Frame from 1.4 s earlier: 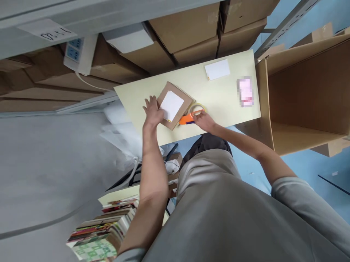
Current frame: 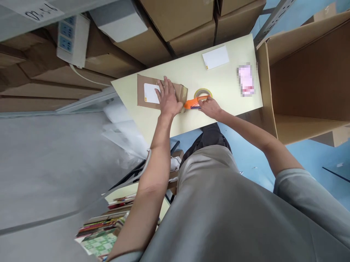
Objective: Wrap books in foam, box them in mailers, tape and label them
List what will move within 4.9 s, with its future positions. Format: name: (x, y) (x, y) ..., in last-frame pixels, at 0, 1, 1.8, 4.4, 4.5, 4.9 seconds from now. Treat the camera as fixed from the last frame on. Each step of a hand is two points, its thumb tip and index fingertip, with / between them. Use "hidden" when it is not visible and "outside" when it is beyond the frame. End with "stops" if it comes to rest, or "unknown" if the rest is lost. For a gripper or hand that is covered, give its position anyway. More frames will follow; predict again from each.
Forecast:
small brown cardboard mailer box: (160, 93) (161, 95) (163, 97) (178, 109) (179, 108) (173, 98)
orange and blue tape dispenser: (198, 100) (203, 93) (209, 87) (208, 93) stops
left hand: (184, 100)/(172, 78) (189, 108)/(185, 91) (188, 106)/(187, 91) unknown
right hand: (200, 109)/(201, 101) (200, 98)/(207, 91) (208, 97)/(212, 86) (190, 101)/(197, 108) (190, 100)/(196, 105) (192, 106)/(196, 109)

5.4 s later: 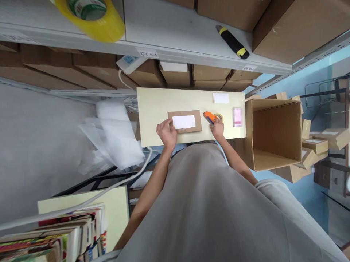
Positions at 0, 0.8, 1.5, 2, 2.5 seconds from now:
orange and blue tape dispenser: (213, 118) (204, 63) (178, 30) stops
left hand: (172, 128)/(173, 119) (200, 82)/(201, 76) (182, 106)/(179, 98) (208, 107)/(207, 101) (212, 104)/(212, 102)
right hand: (211, 125)/(212, 119) (204, 78)/(204, 70) (204, 48)/(203, 38) (224, 101)/(225, 102) unknown

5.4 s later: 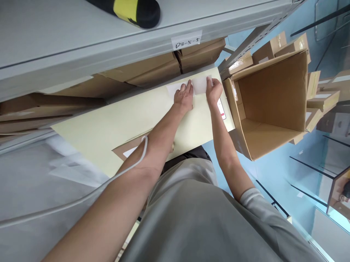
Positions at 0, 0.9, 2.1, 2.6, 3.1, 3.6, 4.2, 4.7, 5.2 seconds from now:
white shipping label: (201, 84) (196, 100) (146, 218) (141, 226) (120, 230) (125, 238) (121, 254) (144, 234) (142, 224)
left hand: (203, 102)/(197, 85) (193, 94)/(195, 100) (138, 242)/(143, 215) (102, 252)/(127, 215) (145, 245)/(148, 223) (129, 245)/(130, 235) outside/(134, 243) (141, 242)/(144, 229) (155, 222)/(159, 215)
right hand: (208, 75)/(205, 80) (200, 101)/(198, 102) (150, 243)/(135, 198) (155, 252)/(141, 209) (141, 249)/(124, 211) outside/(112, 229) outside/(112, 238) (142, 253)/(146, 211) (153, 225)/(161, 213)

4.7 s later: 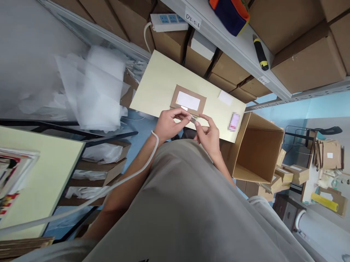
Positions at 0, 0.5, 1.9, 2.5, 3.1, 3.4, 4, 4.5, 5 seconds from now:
white shipping label: (194, 118) (192, 115) (200, 121) (194, 112) (198, 119) (193, 116) (192, 117) (189, 112) (193, 112)
left hand: (194, 117)/(190, 119) (195, 123)/(195, 124) (171, 82)/(168, 82) (190, 115)/(185, 116) (193, 123)/(187, 122) (186, 118)/(181, 110) (183, 111)/(179, 111) (181, 109)/(175, 110) (185, 110)/(180, 111)
right hand: (193, 121)/(195, 114) (196, 122)/(196, 125) (208, 124)/(209, 127) (186, 129)/(185, 129) (207, 114)/(205, 114) (206, 121)/(203, 123) (203, 124)/(204, 128) (197, 116)/(199, 120) (203, 115)/(204, 118)

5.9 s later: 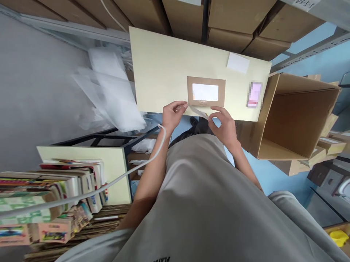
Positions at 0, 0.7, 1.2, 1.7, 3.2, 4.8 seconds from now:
white shipping label: (199, 112) (202, 113) (206, 92) stops
left hand: (189, 104)/(187, 105) (191, 107)/(189, 109) (193, 89)/(189, 88) (191, 89)/(189, 89) (191, 90)/(189, 89) (195, 88)/(187, 88)
right hand: (208, 119)/(207, 121) (216, 118)/(215, 120) (217, 92)/(219, 95) (216, 92)/(218, 94) (216, 92)/(217, 95) (215, 86)/(218, 82)

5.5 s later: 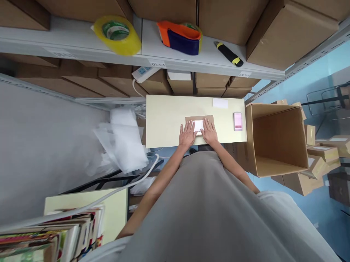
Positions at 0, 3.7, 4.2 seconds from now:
small brown cardboard mailer box: (200, 126) hidden (249, 134)
left hand: (197, 132)/(196, 122) (259, 143)/(258, 141) (253, 139)/(255, 139)

